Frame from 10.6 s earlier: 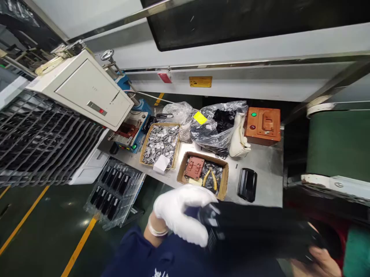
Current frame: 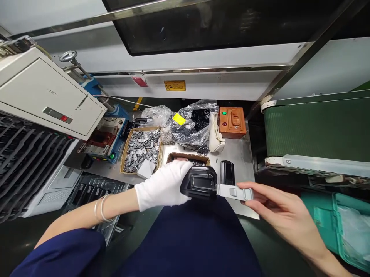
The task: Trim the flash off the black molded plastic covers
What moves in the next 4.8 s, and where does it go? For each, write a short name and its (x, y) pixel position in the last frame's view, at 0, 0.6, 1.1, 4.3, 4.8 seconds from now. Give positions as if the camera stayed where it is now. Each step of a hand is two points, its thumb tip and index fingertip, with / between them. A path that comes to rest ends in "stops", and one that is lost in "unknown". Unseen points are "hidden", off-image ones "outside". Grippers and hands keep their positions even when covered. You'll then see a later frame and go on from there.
black molded plastic cover: (201, 183) (197, 184) (191, 174) (161, 221) (171, 222)
gray metal clip: (234, 192) (210, 190) (193, 176) hidden hidden
left hand: (190, 191)/(196, 168) (186, 188)/(188, 174) (185, 179)/(186, 163) (130, 245)/(183, 198) unknown
right hand: (244, 200)/(237, 187) (212, 196)/(207, 184) (200, 176)/(195, 167) (221, 239)/(216, 234) (186, 231)/(176, 233)

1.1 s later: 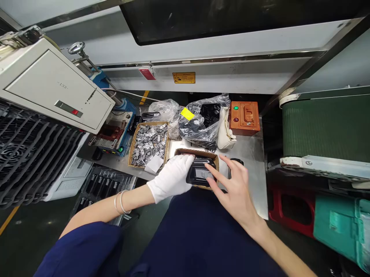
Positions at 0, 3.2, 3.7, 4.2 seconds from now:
black molded plastic cover: (201, 172) (171, 222) (182, 223) (191, 224)
left hand: (193, 177)/(195, 161) (141, 244)/(194, 199) unknown
right hand: (211, 175)/(206, 165) (231, 240)/(225, 234) (200, 236)/(189, 237) (210, 249)/(193, 227)

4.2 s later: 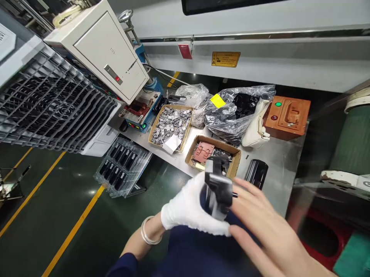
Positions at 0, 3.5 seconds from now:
black molded plastic cover: (218, 191) (137, 106)
right hand: (235, 216)/(220, 193) (135, 109)/(146, 102)

